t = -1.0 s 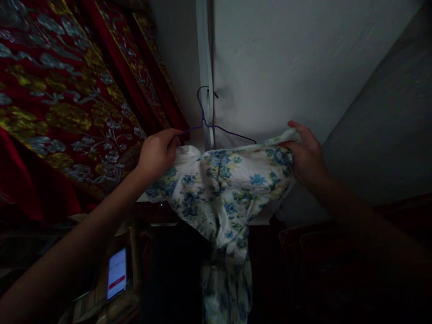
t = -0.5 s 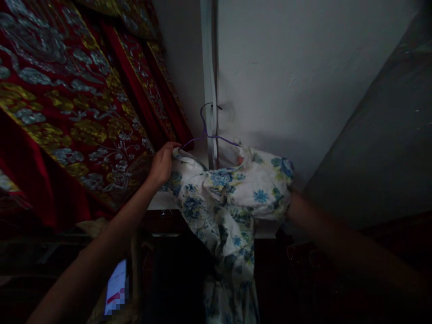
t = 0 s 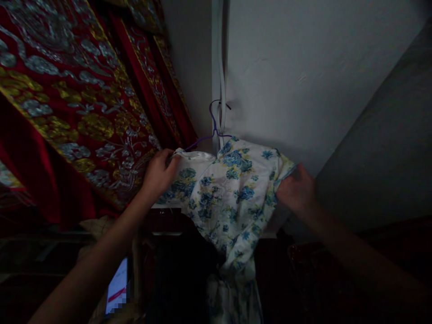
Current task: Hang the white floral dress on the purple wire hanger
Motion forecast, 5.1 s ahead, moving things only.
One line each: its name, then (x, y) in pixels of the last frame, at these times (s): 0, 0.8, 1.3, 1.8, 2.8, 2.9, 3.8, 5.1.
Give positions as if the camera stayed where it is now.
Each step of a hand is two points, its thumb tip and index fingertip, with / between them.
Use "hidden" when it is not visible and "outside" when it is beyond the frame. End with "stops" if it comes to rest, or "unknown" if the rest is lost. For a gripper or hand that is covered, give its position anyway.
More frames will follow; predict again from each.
white floral dress: (226, 207) (250, 201) (203, 269) (213, 234) (214, 227) (217, 228) (223, 225) (219, 230)
purple wire hanger: (215, 142) (206, 128) (173, 203) (224, 163) (229, 153) stops
left hand: (178, 156)/(179, 156) (190, 142)/(192, 142) (197, 173)/(187, 188) unknown
right hand: (294, 151)/(271, 158) (297, 108)/(275, 113) (224, 205)/(217, 173) (259, 192)/(266, 161) (232, 245)/(231, 258) (227, 242)/(226, 258) (224, 248)/(226, 267) (230, 216)/(234, 230)

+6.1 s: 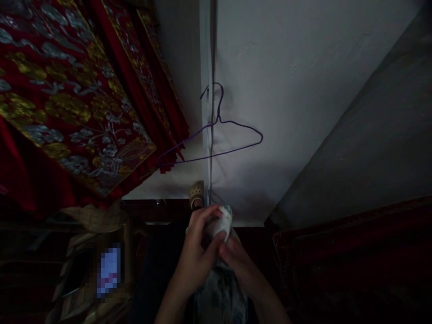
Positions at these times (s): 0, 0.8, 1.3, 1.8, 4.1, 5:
white floral dress: (219, 265) (224, 251) (219, 241) (215, 234) (206, 271) (210, 197)
purple wire hanger: (216, 135) (216, 135) (216, 135) (216, 135) (168, 197) (183, 116)
left hand: (219, 231)/(219, 210) (222, 239)/(227, 230) (197, 214)/(195, 220) (164, 215)/(169, 214) (194, 170)/(203, 176) unknown

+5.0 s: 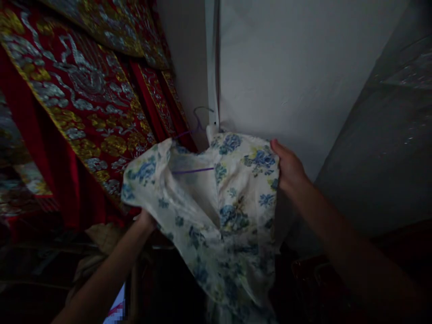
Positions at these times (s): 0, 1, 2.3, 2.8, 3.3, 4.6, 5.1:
white floral dress: (219, 216) (195, 230) (216, 233) (225, 236) (207, 230) (235, 273) (221, 252)
purple wire hanger: (196, 146) (215, 161) stops
right hand: (269, 141)/(265, 149) (212, 252)/(208, 245) (218, 176)/(220, 186) (218, 183)/(218, 197) (210, 224)/(218, 239) (239, 242)/(240, 243) (229, 189)/(225, 190)

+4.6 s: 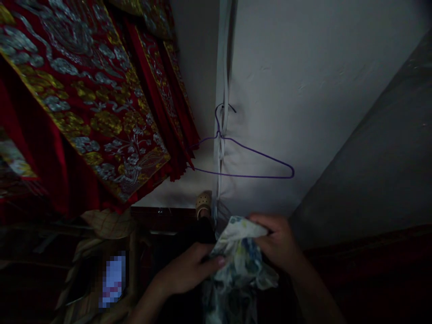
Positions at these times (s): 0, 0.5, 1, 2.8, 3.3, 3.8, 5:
white floral dress: (238, 265) (221, 242) (221, 241) (242, 210) (180, 275) (230, 208) (219, 224)
purple wire hanger: (226, 155) (226, 155) (226, 155) (189, 141) (170, 195) (248, 145) (233, 148)
right hand: (244, 234)/(244, 235) (232, 179)/(228, 179) (242, 185)/(244, 188) unknown

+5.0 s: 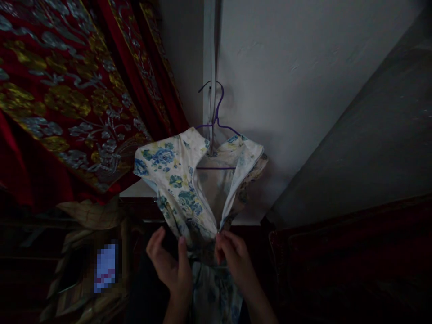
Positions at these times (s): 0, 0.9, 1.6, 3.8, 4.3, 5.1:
white floral dress: (206, 212) (219, 207) (233, 216) (217, 261) (217, 257) (207, 222)
left hand: (185, 235)/(171, 225) (216, 230)/(218, 237) (224, 158)/(224, 157) (214, 222)/(213, 230) (176, 193)/(186, 179) (150, 199)/(154, 200)
right hand: (214, 231)/(218, 252) (227, 159)/(228, 171) (226, 167)/(223, 184) (233, 206)/(215, 203) (189, 217)/(192, 218) (232, 173)/(228, 175)

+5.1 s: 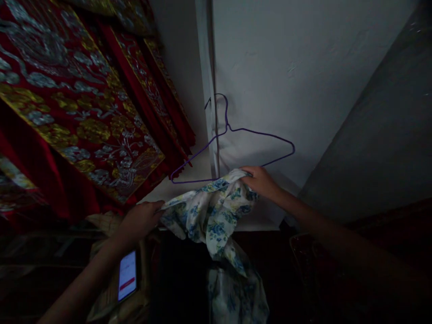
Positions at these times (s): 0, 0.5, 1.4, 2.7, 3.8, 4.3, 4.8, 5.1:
white floral dress: (219, 229) (219, 234) (226, 210) (220, 255) (225, 217) (223, 205) (219, 207) (229, 203)
purple wire hanger: (229, 148) (230, 154) (218, 143) (190, 171) (212, 150) stops
left hand: (164, 209)/(167, 209) (190, 160)/(198, 152) unknown
right hand: (241, 179)/(237, 181) (249, 199)/(236, 193) (286, 163)/(288, 168) outside/(214, 301) (288, 155)/(279, 160) (248, 242)/(248, 236) (230, 244)/(227, 242) (239, 233)/(237, 236)

